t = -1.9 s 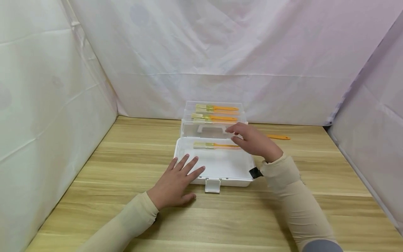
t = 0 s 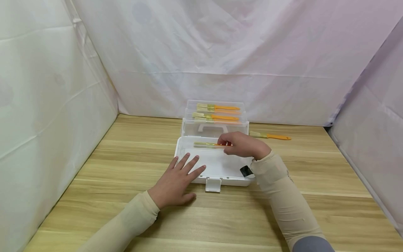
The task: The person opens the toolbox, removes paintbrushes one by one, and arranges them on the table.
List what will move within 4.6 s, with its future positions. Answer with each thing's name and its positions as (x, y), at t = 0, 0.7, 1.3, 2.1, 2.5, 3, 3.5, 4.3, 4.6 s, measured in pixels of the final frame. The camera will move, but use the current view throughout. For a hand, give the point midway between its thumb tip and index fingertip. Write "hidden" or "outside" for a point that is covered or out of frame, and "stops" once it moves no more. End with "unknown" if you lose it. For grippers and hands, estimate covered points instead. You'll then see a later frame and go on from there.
orange-handled paintbrush: (217, 145) (217, 145) (217, 143) (217, 144) (218, 142) (220, 137) (227, 134) (256, 134) (268, 136)
right hand: (222, 149) (224, 145) (225, 145) (225, 145) (225, 143) (228, 138) (236, 135) (265, 135) (276, 136)

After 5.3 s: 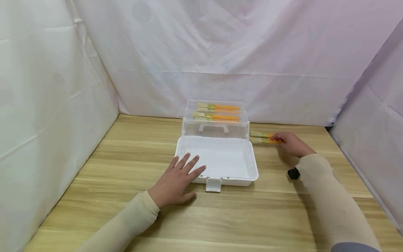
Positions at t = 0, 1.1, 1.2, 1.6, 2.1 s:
right hand: (278, 141) (278, 142) (278, 141) (270, 126) (244, 116)

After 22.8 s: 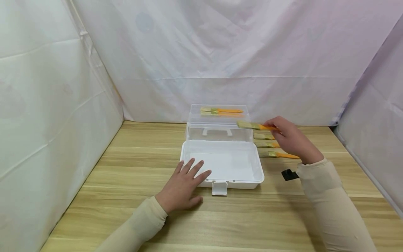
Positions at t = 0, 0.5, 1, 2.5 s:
orange-handled paintbrush: (261, 127) (271, 135) (280, 141) (284, 162)
right hand: (269, 129) (279, 136) (289, 143) (293, 164)

